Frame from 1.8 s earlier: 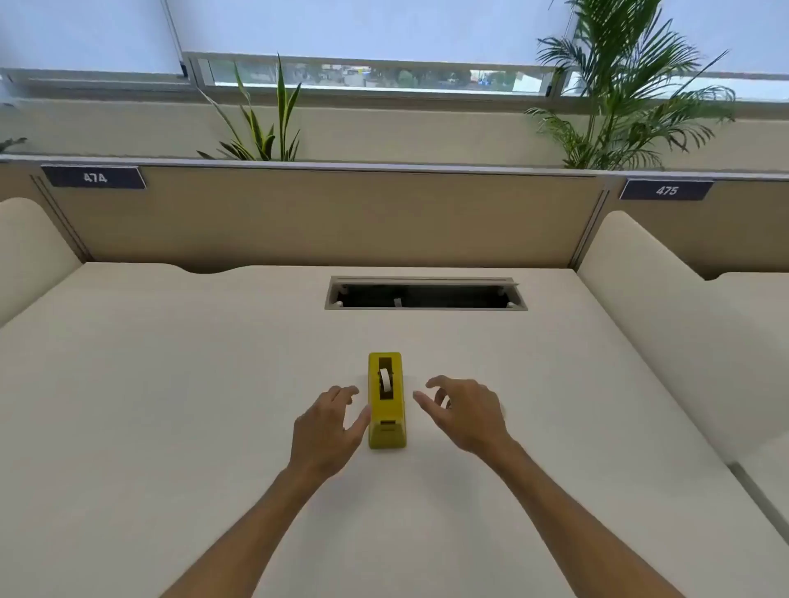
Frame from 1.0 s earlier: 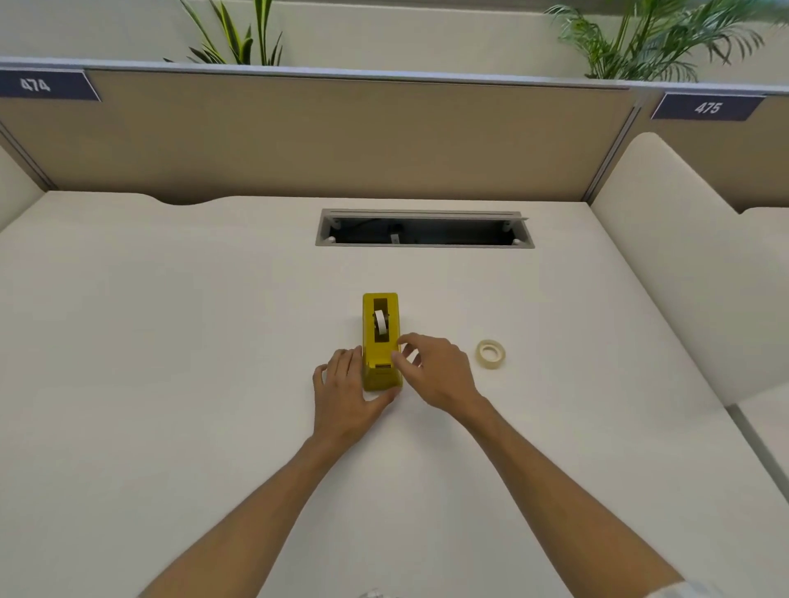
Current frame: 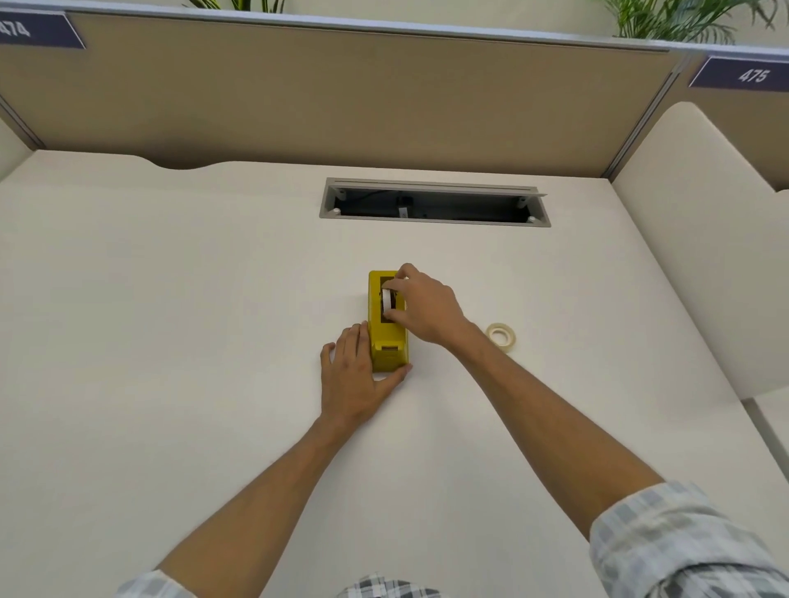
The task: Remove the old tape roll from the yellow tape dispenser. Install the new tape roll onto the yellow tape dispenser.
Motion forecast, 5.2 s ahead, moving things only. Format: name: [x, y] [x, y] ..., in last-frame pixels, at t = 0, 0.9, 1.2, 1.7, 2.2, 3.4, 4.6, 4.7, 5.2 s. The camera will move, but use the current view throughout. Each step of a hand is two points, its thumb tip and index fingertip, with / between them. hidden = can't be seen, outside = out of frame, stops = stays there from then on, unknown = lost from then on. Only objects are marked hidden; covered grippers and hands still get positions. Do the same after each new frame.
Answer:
white nearly empty tape roll: [387, 300] [389, 294] [390, 292] [393, 308] [413, 337] [459, 352] stops
black tape spindle: [387, 302] [386, 295] [386, 292] [389, 309] [409, 336] [407, 349] [414, 332] stops
left hand: [408, 363]/[367, 328] [407, 364]/[367, 329] [407, 366]/[366, 327] [375, 343]/[367, 318] [391, 341]/[397, 323] [393, 359]/[393, 321] [403, 342]/[411, 314] stops
right hand: [381, 308]/[385, 281] [385, 301]/[387, 278] [387, 299]/[387, 276] [387, 320]/[388, 291] [405, 354]/[405, 310] [452, 370]/[450, 320] [450, 357]/[464, 333] [453, 352]/[467, 330] [491, 352]/[503, 320]

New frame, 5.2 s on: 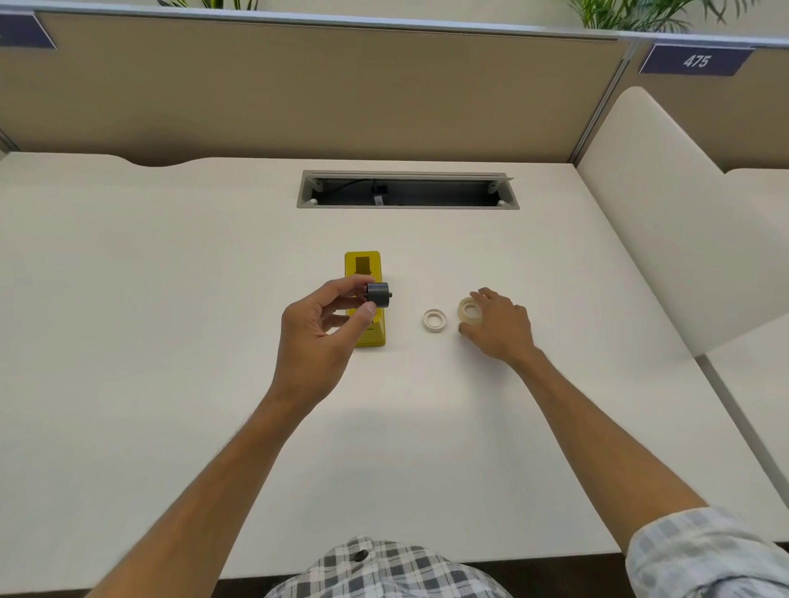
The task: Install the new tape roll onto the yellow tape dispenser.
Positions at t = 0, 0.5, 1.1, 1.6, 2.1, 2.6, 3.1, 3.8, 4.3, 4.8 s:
cream full tape roll: [470, 311] [461, 297] [422, 295] [405, 296] [390, 296] [382, 295] [365, 283] [363, 271] stops
black tape spindle: [378, 293] [377, 297] [392, 297] [390, 295] [388, 295] [379, 292] [365, 281] [363, 271] stops
left hand: [368, 306]/[374, 279] [368, 310]/[374, 283] [382, 308]/[386, 281] [382, 305]/[386, 278] [381, 310]/[384, 281] [373, 310]/[375, 279] [357, 294]/[360, 272] [356, 277]/[358, 259] [356, 278]/[358, 264] [356, 281]/[346, 250]
right hand: [464, 324]/[474, 295] [454, 306]/[463, 286] [418, 314]/[421, 276] [402, 315]/[404, 271] [404, 301]/[404, 274] [396, 298]/[388, 282] [374, 289]/[372, 273] [367, 274]/[368, 265] [364, 274]/[367, 265] [361, 276]/[363, 253]

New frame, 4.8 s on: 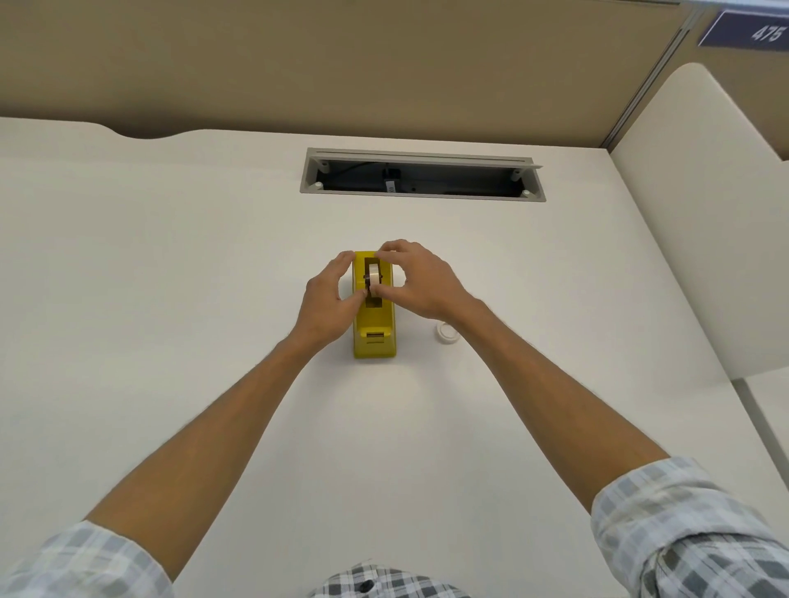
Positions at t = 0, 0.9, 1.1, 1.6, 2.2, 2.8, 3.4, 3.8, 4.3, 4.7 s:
left hand: [365, 286]/[355, 250] [366, 290]/[358, 253] [372, 284]/[368, 252] [378, 280]/[373, 255] [377, 277]/[373, 255] [378, 279]/[372, 256] [379, 279]/[371, 253] [380, 287]/[377, 259] [382, 289]/[379, 259] [381, 289]/[379, 265]
right hand: [371, 283]/[374, 254] [372, 294]/[381, 259] [377, 280]/[378, 261] [382, 277]/[391, 276] [383, 269]/[391, 274] [381, 268]/[391, 274] [382, 268]/[390, 275] [380, 261]/[388, 267] [384, 266]/[385, 270] [382, 277]/[378, 277]

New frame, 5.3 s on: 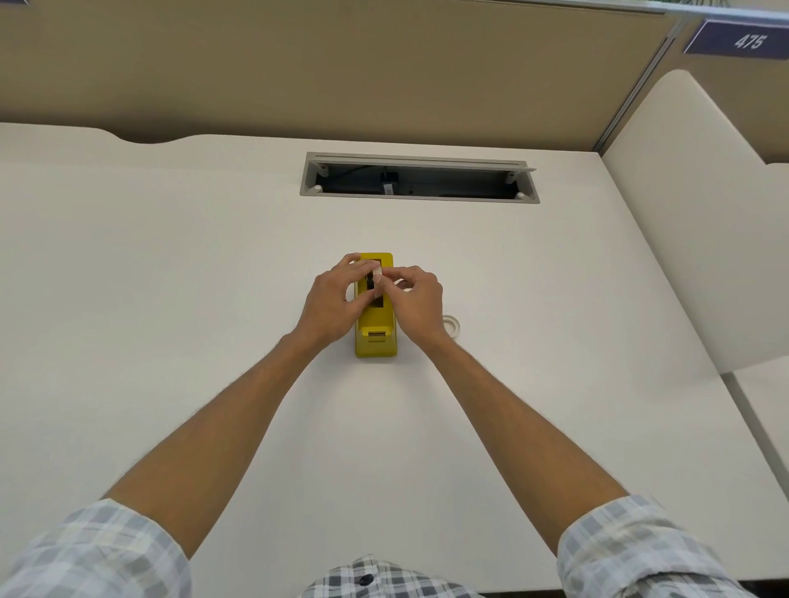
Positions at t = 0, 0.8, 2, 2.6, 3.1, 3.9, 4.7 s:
right hand: [379, 272]/[379, 272] [380, 274]/[380, 271] [389, 285]/[388, 290] [390, 284]/[387, 281] [384, 275]/[384, 283] [380, 277]/[382, 274] [377, 270]/[377, 286]

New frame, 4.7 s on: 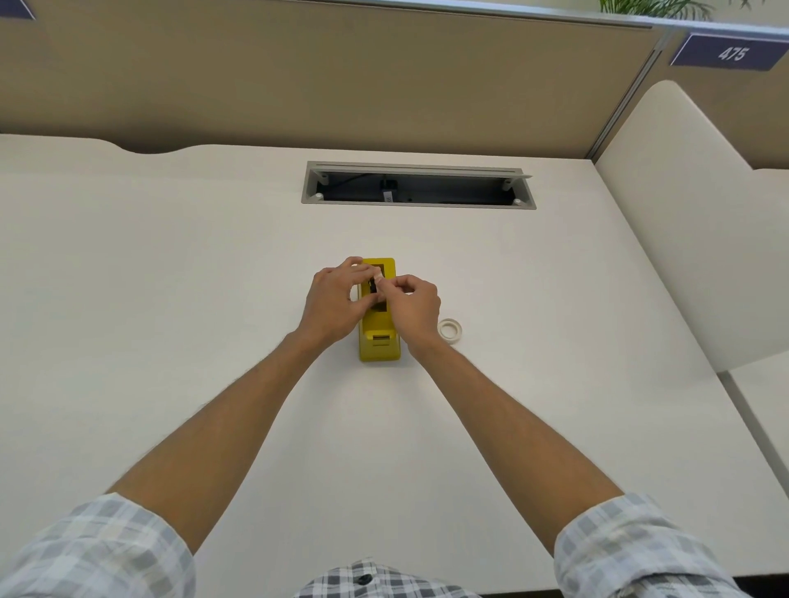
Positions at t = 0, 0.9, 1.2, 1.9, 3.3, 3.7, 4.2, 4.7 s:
right hand: [381, 274]/[381, 291] [381, 280]/[380, 288] [383, 283]/[381, 288] [382, 285]/[380, 289] [395, 283]/[393, 291] [388, 283]/[388, 283] [391, 285]/[392, 292] [386, 295]/[388, 299]

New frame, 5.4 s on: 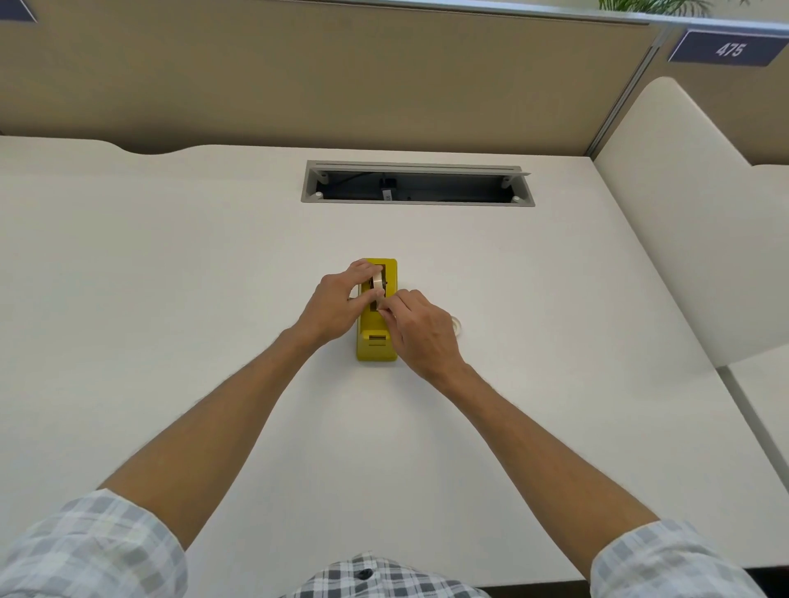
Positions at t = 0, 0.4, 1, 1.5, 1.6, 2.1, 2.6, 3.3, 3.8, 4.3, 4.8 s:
left hand: [378, 289]/[377, 265] [376, 292]/[377, 264] [373, 286]/[379, 273] [374, 282]/[380, 267] [375, 283]/[381, 270] [375, 288]/[380, 270] [384, 292]/[387, 272] [382, 289]/[387, 271] [382, 299]/[388, 272] [382, 304]/[369, 251] [382, 287]/[368, 251]
right hand: [388, 305]/[388, 308] [387, 308]/[386, 310] [387, 310]/[387, 313] [388, 318]/[386, 320] [388, 320]/[386, 323] [385, 327]/[385, 328] [389, 325]/[389, 325] [388, 323]/[388, 322] [395, 309]/[393, 309] [389, 256]/[388, 255] [383, 251]/[383, 251]

